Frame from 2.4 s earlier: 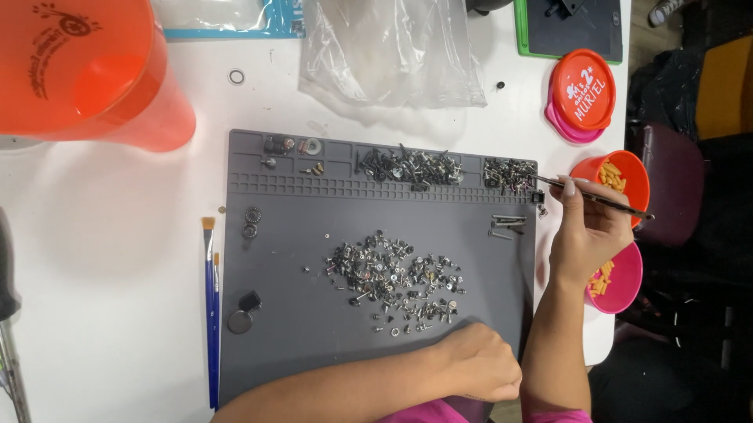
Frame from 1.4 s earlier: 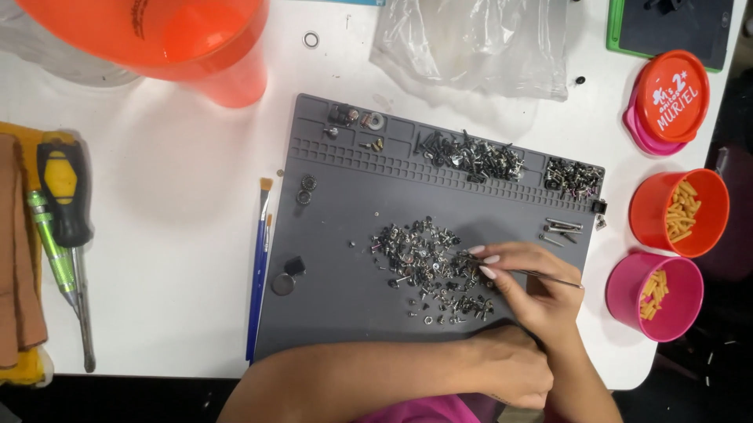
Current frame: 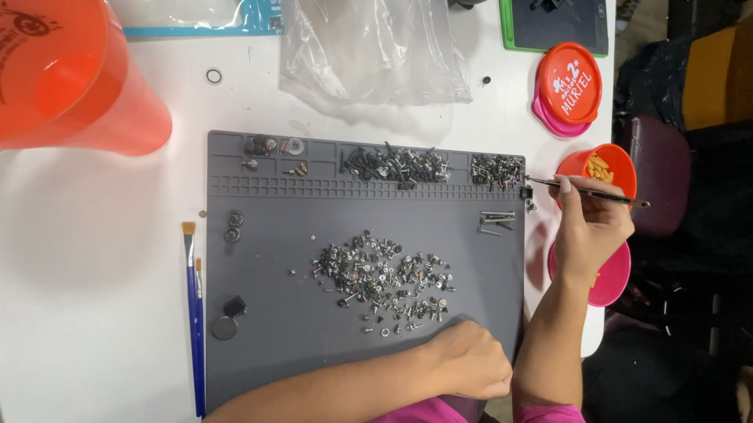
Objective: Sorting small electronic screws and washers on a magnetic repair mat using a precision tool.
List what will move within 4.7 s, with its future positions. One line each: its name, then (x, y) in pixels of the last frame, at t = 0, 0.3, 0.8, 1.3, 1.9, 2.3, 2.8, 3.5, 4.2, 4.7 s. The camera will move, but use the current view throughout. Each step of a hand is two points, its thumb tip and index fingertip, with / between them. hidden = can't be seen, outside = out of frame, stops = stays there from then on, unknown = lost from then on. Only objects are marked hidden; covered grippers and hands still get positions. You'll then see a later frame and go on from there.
black metal tweezers: (588, 192) (591, 192) (478, 247) (466, 262) (544, 218) (565, 189) (501, 219) (455, 246) (546, 191) (518, 234)
left hand: (498, 373)/(477, 376) (497, 373)/(477, 378) (510, 378)/(493, 377) (506, 375)/(489, 373) (502, 374)/(482, 375) (498, 374)/(478, 378) (508, 375)/(493, 377) (506, 376)/(494, 374) (503, 375)/(482, 381) (506, 376)/(486, 378)
right hand: (566, 178)/(573, 182) (568, 178)/(574, 182) (451, 259)/(458, 251) (433, 273)/(436, 266) (508, 209)/(518, 212) (544, 173)/(551, 177) (469, 217)/(479, 215) (429, 249)/(437, 244) (530, 178)/(532, 179) (486, 231)/(492, 227)

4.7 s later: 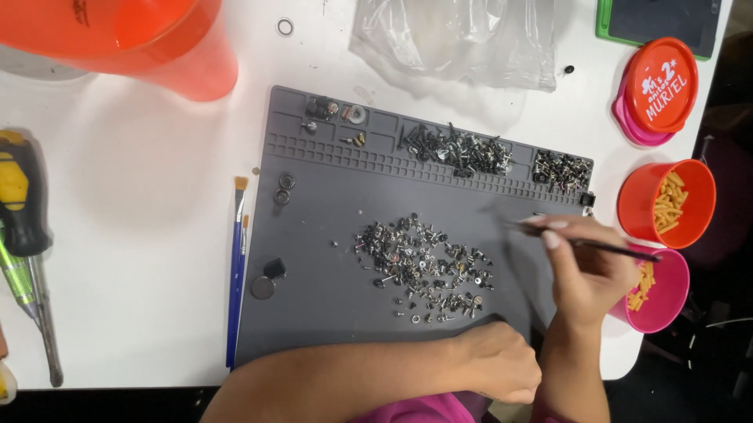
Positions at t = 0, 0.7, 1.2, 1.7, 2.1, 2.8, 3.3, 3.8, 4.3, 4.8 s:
black metal tweezers: (585, 241) (513, 268) (534, 244) (530, 173) (499, 139) (517, 273) (507, 278) (531, 161) (509, 224) (489, 260)
right hand: (547, 232)/(555, 229) (476, 273)/(478, 269) (501, 243)/(510, 239) (503, 163)/(511, 164) (469, 128)/(477, 129) (480, 269)/(487, 265) (469, 274)/(474, 268) (487, 153)/(498, 151) (469, 227)/(478, 218) (451, 260)/(459, 254)

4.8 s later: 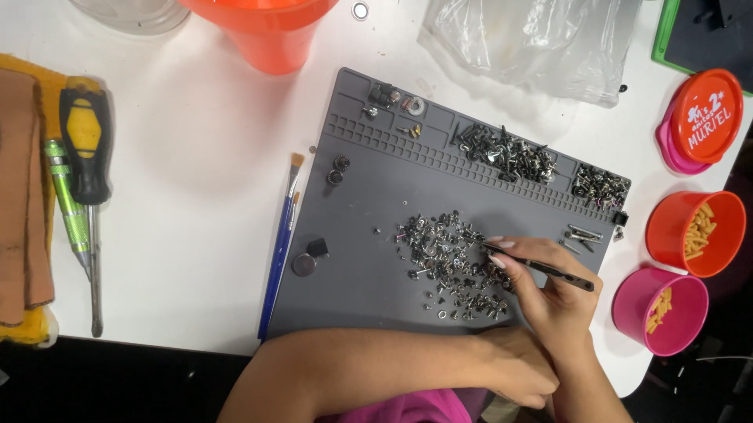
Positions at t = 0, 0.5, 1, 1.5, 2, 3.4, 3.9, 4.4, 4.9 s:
black metal tweezers: (537, 264) (657, 261) (679, 227) (708, 227) (711, 247) (545, 326) (568, 322) (604, 191) (569, 288)
left hand: (540, 391)/(523, 382) (541, 390)/(516, 381) (532, 388)/(509, 382) (533, 389)/(510, 380) (536, 388)/(514, 380) (521, 390)/(504, 385) (531, 391)/(516, 383) stops
right hand: (496, 260)/(506, 255) (624, 238)/(630, 243) (653, 203)/(652, 210) (686, 204)/(686, 209) (692, 222)/(695, 226) (502, 314)/(502, 303) (514, 309)/(520, 299) (556, 175)/(563, 174) (521, 281)/(531, 268)

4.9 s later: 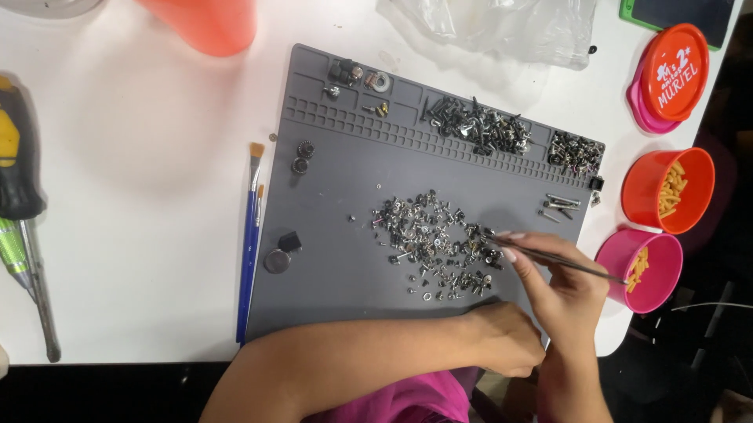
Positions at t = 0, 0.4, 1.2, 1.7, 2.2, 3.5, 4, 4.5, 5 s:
black metal tweezers: (554, 258) (544, 268) (549, 259) (534, 161) (518, 97) (514, 146) (524, 126) (568, 269) (545, 272)
left hand: (523, 357)/(508, 353) (521, 357)/(508, 352) (523, 361)/(513, 354) (529, 363)/(518, 355) (518, 376)/(527, 374) (518, 359)/(514, 360) (505, 357)/(504, 354) (542, 351)/(518, 349) (535, 369)/(516, 363)
right hand: (506, 256)/(515, 242) (499, 261)/(502, 252) (503, 255)/(509, 246) (470, 160)/(476, 156) (454, 97)/(463, 90) (456, 148)/(464, 138) (467, 128)/(478, 115) (526, 264)/(533, 255) (505, 261)/(510, 254)

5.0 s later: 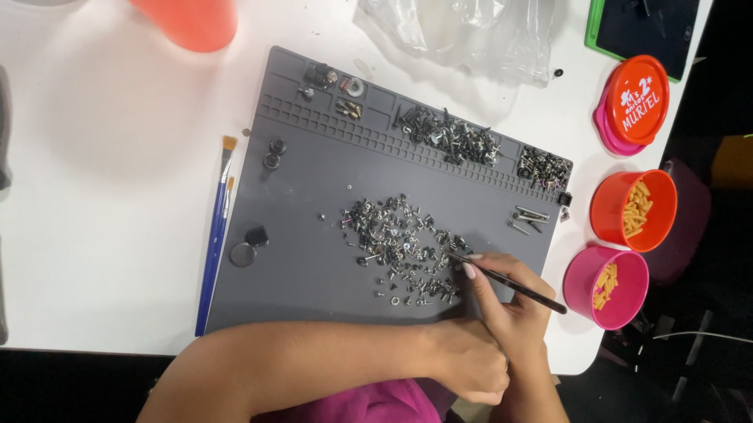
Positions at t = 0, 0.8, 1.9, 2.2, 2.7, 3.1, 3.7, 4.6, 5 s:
black metal tweezers: (507, 281) (536, 245) (541, 177) (573, 302) (529, 317) (523, 298) (515, 308) (555, 146) (541, 142)
left hand: (502, 384)/(484, 378) (504, 361)/(485, 357) (508, 354)/(488, 353) (513, 363)/(490, 361) (480, 363)/(471, 378) (483, 372)/(466, 373) stops
right hand: (469, 269)/(475, 262) (492, 240)/(497, 227) (494, 178)/(502, 168) (539, 292)/(543, 285) (501, 315)/(505, 308) (496, 295)/(499, 288) (483, 300)/(486, 295) (523, 136)/(523, 136) (513, 138)/(517, 132)

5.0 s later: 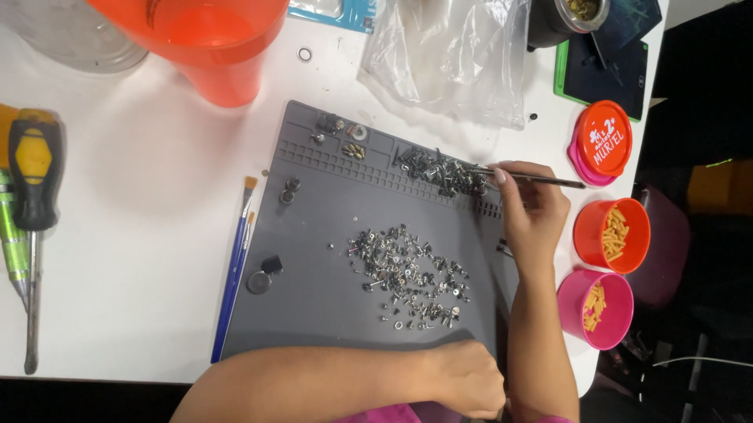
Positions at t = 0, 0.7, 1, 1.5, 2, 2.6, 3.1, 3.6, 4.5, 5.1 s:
black metal tweezers: (526, 177) (506, 282) (502, 283) (573, 251) (508, 275) (534, 243) (482, 163) (542, 249) (500, 284) (596, 215)
left hand: (488, 397)/(471, 396) (489, 392)/(473, 387) (489, 394)/(474, 389) (484, 391)/(468, 387) (489, 394)/(471, 391) (493, 398)/(473, 398) (470, 382)/(461, 387) (492, 395)/(478, 394) (494, 396)/(475, 393) (488, 392)/(466, 389)
right hand: (502, 174)/(505, 169) (474, 279)/(477, 269) (474, 279)/(474, 272) (544, 239)/(542, 240) (478, 270)/(481, 262) (503, 232)/(503, 232) (452, 163)/(452, 158) (506, 245)/(510, 236) (476, 280)/(474, 275) (570, 199)/(571, 203)

